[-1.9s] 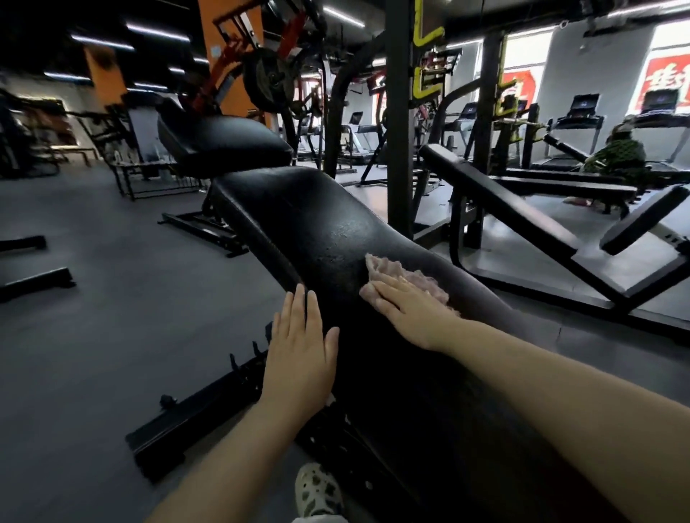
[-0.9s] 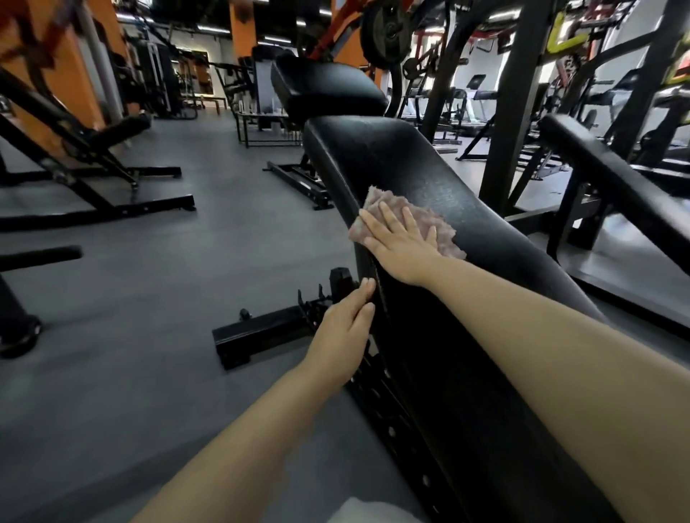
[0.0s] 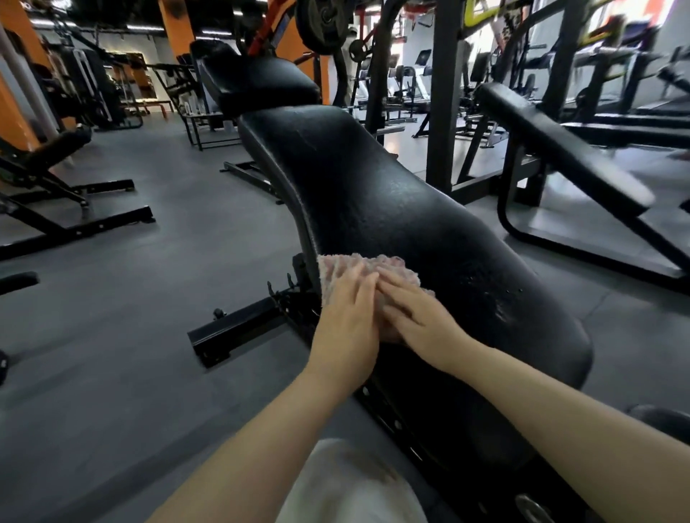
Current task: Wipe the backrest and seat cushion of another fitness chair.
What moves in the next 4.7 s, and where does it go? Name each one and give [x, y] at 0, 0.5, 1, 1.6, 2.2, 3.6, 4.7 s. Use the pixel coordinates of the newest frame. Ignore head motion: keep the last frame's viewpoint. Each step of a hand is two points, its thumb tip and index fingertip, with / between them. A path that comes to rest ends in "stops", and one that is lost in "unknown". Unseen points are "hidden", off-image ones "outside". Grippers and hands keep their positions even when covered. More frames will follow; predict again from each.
pink cleaning cloth: [372, 289] [355, 254] [372, 278] [462, 411] [421, 353] [445, 283] [482, 246]
left hand: [375, 302]/[372, 276] [391, 267]/[381, 234] [401, 295]/[398, 261] [498, 472]/[487, 430] [469, 380]/[466, 336] [392, 302]/[382, 277] [392, 308]/[384, 295]
right hand: [379, 305]/[362, 273] [478, 366]/[463, 335] [496, 365]/[465, 333] [508, 363]/[475, 326] [519, 363]/[480, 325] [405, 287]/[398, 256] [449, 235]/[455, 217]

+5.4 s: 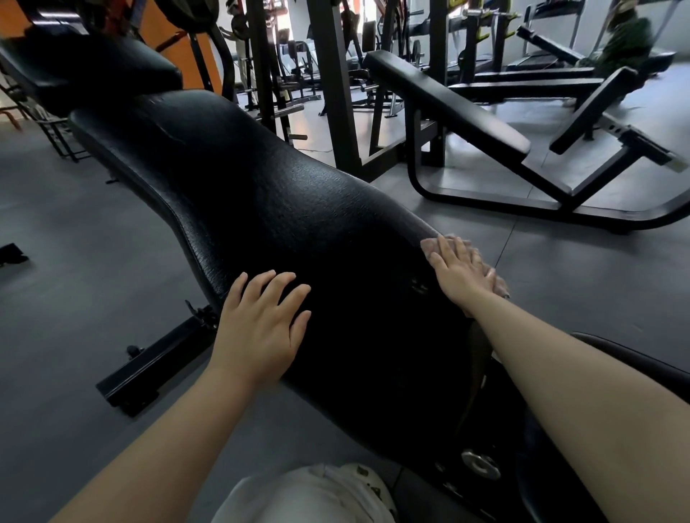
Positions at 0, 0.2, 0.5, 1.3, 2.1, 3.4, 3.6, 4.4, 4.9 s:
pink cleaning cloth: [464, 262] [472, 276] [474, 298] [416, 298] [405, 315] [498, 259] [461, 298] [445, 323] [454, 333]
left hand: [304, 310]/[296, 294] [304, 310]/[296, 294] [303, 310]/[296, 294] [304, 309]/[298, 292] [305, 313]/[297, 299] [371, 339]/[372, 307] [367, 349]/[370, 320] [359, 348]/[354, 338] [360, 349]/[358, 338]
right hand: [434, 254]/[441, 235] [451, 267]/[459, 247] [450, 296]/[462, 274] [370, 305]/[374, 269] [374, 339]/[368, 283] [482, 230]/[478, 227] [450, 305]/[449, 300] [409, 317]/[402, 284] [429, 340]/[409, 303]

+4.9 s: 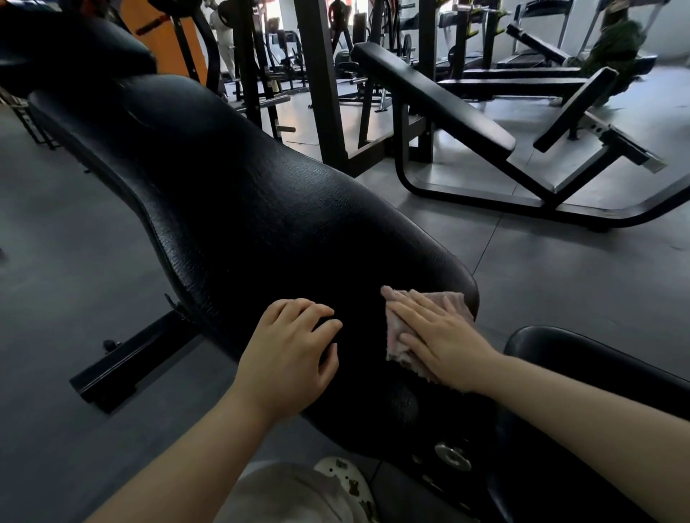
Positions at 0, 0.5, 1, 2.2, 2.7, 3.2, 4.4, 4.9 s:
pink cleaning cloth: [427, 327] [407, 375] [413, 366] [393, 254] [439, 268] [399, 395] [238, 290] [238, 288]
left hand: [331, 343]/[331, 332] [325, 341]/[330, 325] [325, 344]/[326, 330] [327, 342]/[329, 330] [327, 342]/[327, 334] [280, 334]/[281, 309] [135, 307]/[139, 261] [158, 338]/[149, 293]
right hand: [401, 334]/[384, 297] [375, 394]/[359, 337] [388, 377]/[383, 318] [356, 253]/[363, 220] [421, 261]/[437, 240] [363, 393]/[394, 340] [175, 309]/[167, 247] [189, 328]/[165, 271]

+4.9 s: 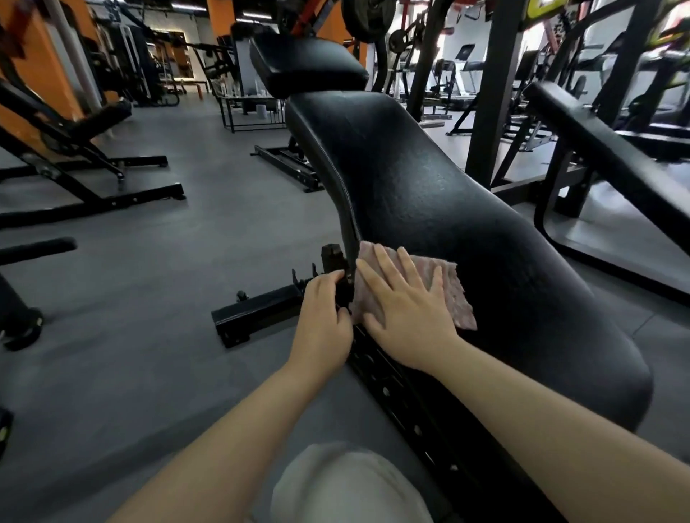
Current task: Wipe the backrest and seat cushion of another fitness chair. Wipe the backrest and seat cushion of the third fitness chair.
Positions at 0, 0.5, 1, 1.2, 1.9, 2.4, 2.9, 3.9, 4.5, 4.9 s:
pink cleaning cloth: [413, 289] [538, 448] [612, 359] [612, 362] [504, 421] [300, 409] hidden hidden hidden hidden
left hand: [338, 307]/[340, 268] [452, 418]/[462, 376] [483, 433]/[474, 390] [481, 434]/[475, 390] [475, 399]/[461, 346] [240, 459]/[267, 422] unknown
right hand: [363, 308]/[359, 255] [478, 467]/[488, 402] [607, 346]/[624, 333] [594, 343]/[623, 334] [523, 389]/[520, 354] [333, 379]/[319, 366] unknown

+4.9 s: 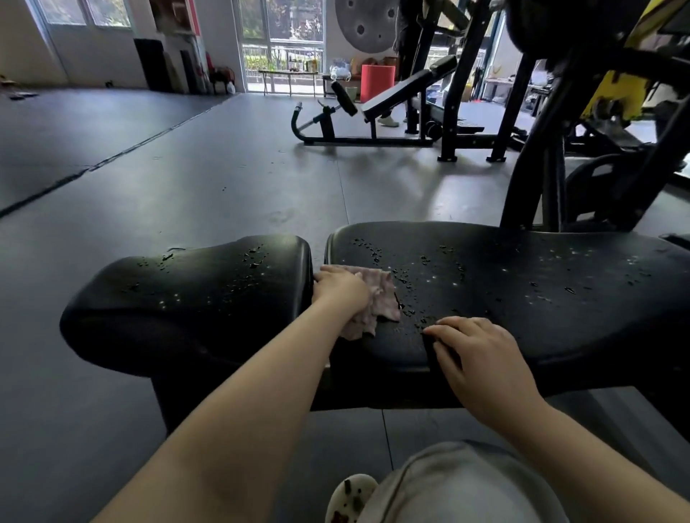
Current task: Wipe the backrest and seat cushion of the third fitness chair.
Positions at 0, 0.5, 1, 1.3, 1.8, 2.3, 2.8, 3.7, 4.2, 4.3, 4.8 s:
pink cleaning cloth: [364, 297] [367, 352] [455, 361] [455, 366] [514, 362] [600, 329] [631, 328] outside outside outside outside
left hand: [349, 268]/[312, 270] [368, 327]/[329, 299] [503, 413]/[472, 352] [490, 392]/[483, 340] [554, 377]/[538, 336] [648, 335]/[632, 290] [616, 305]/[621, 276] outside outside outside outside
right hand: [438, 342]/[427, 341] [461, 345]/[439, 328] [592, 364]/[558, 338] [611, 370]/[563, 340] [656, 342]/[604, 334] outside/[678, 310] [601, 331]/[586, 310] outside outside/[688, 257] [689, 266]/[679, 250] outside

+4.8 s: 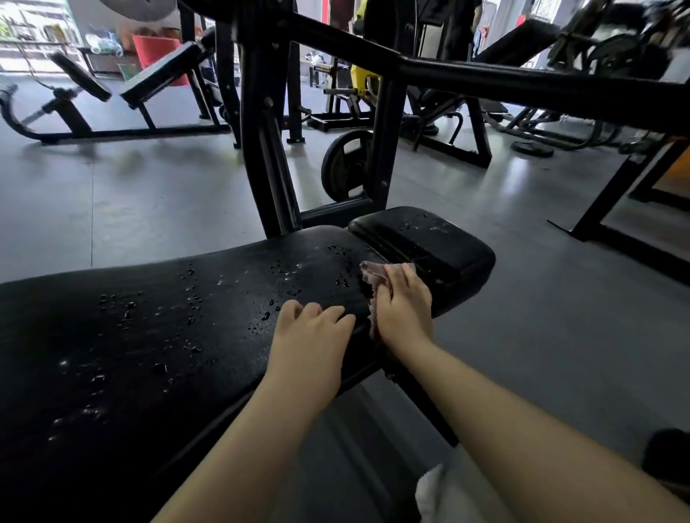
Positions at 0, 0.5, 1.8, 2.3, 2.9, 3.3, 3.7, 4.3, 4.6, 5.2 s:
pink cleaning cloth: [385, 291] [382, 308] [382, 330] [351, 362] [328, 374] outside outside outside outside outside
left hand: [341, 344]/[358, 305] [305, 372]/[322, 315] [297, 376]/[322, 317] [328, 376]/[346, 358] [296, 416]/[337, 381] outside outside outside unknown
right hand: [384, 278]/[386, 263] [365, 298]/[399, 281] [399, 288]/[408, 301] [322, 359]/[355, 333] [371, 397]/[343, 370] outside outside outside outside outside

